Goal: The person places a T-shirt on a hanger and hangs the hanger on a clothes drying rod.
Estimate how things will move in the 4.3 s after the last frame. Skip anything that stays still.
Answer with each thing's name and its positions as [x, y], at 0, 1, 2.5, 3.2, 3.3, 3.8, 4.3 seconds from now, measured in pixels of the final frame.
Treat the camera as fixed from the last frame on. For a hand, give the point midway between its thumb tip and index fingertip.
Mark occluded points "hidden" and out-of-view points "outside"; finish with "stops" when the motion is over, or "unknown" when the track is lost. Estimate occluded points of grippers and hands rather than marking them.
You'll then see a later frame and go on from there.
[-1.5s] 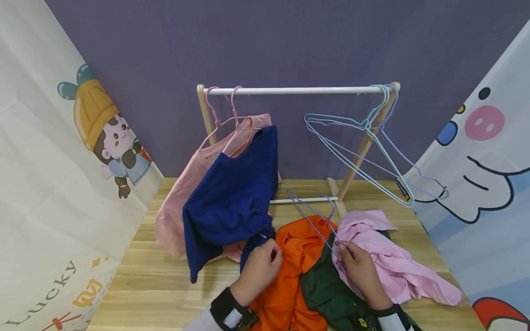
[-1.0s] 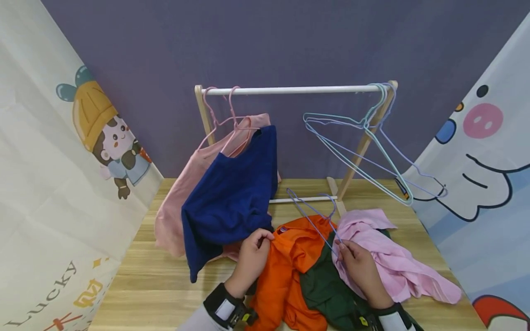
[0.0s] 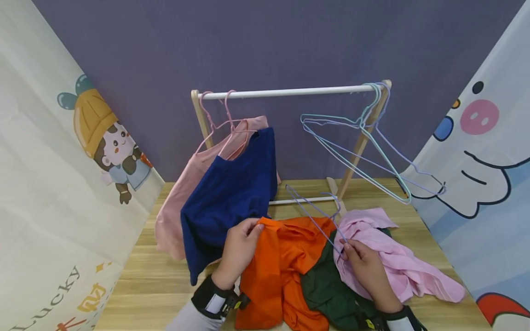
orange T-shirt: [280, 259] [272, 256] [273, 262] [277, 270] [278, 270] [278, 273] [277, 268]
blue wire hanger: [329, 224] [336, 232] [327, 246] [296, 248] [296, 248] [290, 248] [283, 242]
left hand: [266, 225] [251, 220] [265, 238] [286, 249] [289, 252] [290, 252] [280, 245]
right hand: [348, 248] [359, 241] [351, 255] [312, 256] [312, 257] [308, 258] [341, 234]

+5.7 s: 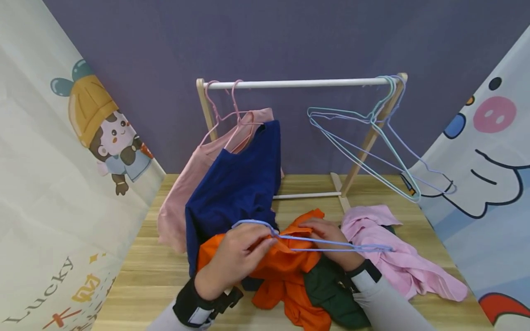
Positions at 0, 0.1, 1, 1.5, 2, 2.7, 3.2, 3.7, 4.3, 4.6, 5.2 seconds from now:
orange T-shirt: [284, 264] [284, 264] [281, 255] [282, 251] [282, 250] [283, 255] [286, 263] [287, 265] [287, 259] [288, 259] [292, 257]
blue wire hanger: [280, 236] [278, 234] [257, 215] [252, 212] [252, 211] [273, 217] [290, 224] [291, 228] [302, 216] [304, 216] [322, 212]
left hand: [278, 241] [277, 239] [256, 222] [250, 215] [250, 214] [273, 223] [287, 232] [291, 235] [275, 226] [271, 225] [256, 227]
right hand: [305, 230] [307, 230] [349, 220] [365, 216] [377, 212] [341, 217] [305, 231] [298, 238] [314, 224] [319, 222] [336, 215]

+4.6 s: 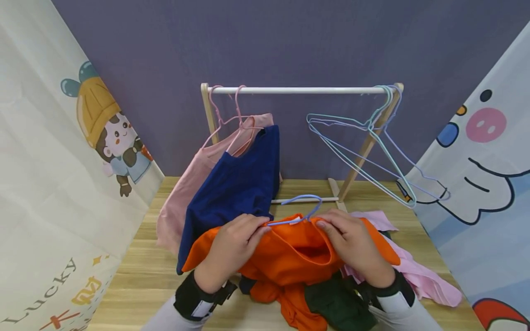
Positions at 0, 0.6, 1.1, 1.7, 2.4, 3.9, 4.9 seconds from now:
orange T-shirt: [288, 261] [292, 259] [288, 259] [287, 261] [286, 262] [286, 251] [286, 257]
blue wire hanger: [304, 219] [321, 214] [334, 212] [322, 216] [306, 219] [281, 199] [291, 211]
left hand: [272, 227] [256, 229] [236, 224] [246, 225] [262, 231] [240, 218] [248, 225]
right hand: [319, 225] [335, 218] [347, 217] [335, 223] [329, 227] [388, 216] [389, 230]

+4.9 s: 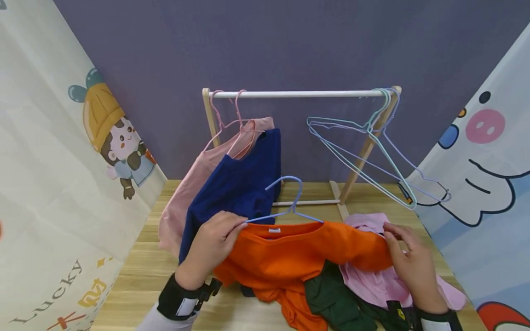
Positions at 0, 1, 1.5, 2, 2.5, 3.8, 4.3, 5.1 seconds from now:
orange T-shirt: [286, 258] [287, 263] [302, 243] [326, 220] hidden [277, 223] [268, 223] [260, 224]
blue wire hanger: [291, 212] [322, 216] [371, 189] [388, 173] hidden [281, 117] [269, 125] [264, 136]
navy blue shirt: [237, 191] [237, 191] [237, 191] [235, 198] [242, 198] [234, 197] [230, 199] [223, 198]
left hand: [249, 226] [253, 228] [233, 207] [209, 186] [214, 189] stops
right hand: [389, 231] [367, 245] [412, 229] [410, 229] unknown

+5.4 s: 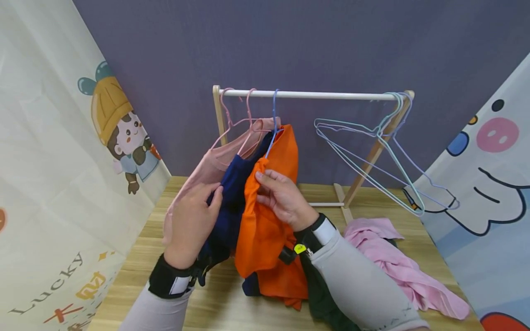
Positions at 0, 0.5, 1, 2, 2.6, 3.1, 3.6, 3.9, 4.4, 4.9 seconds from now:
orange T-shirt: [267, 225] [267, 224] [272, 218] [260, 206] stops
blue wire hanger: [273, 136] [274, 136] [273, 136] [260, 132] stops
dark green shirt: [324, 299] [324, 299] [324, 299] [328, 290] [331, 284] [326, 269] [321, 276] [321, 277] [317, 283] [319, 283]
navy blue shirt: [232, 198] [231, 197] [225, 185] [223, 159] [223, 163] stops
left hand: [222, 188] [222, 178] [256, 180] [228, 172] [225, 174] [227, 175] [229, 177] stops
right hand: [258, 173] [262, 176] [303, 181] [313, 279] [328, 263] [329, 250] [296, 275] [294, 277] [291, 269] [377, 161]

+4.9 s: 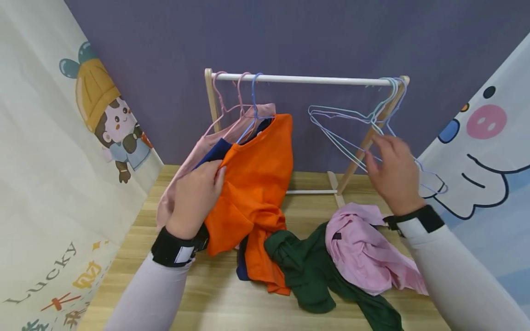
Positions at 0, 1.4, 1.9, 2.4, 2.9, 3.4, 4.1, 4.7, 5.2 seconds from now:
mint green wire hanger: [367, 135] [363, 133] [363, 132] [360, 128] [354, 125] [350, 143] [347, 227] [341, 229] [343, 230]
left hand: [224, 168] [224, 168] [224, 168] [224, 168] [224, 169] [224, 170] [216, 175] [246, 202] [281, 246]
right hand: [372, 149] [388, 135] [395, 137] [389, 132] [380, 129] [377, 153] [368, 245] [360, 249] [361, 250]

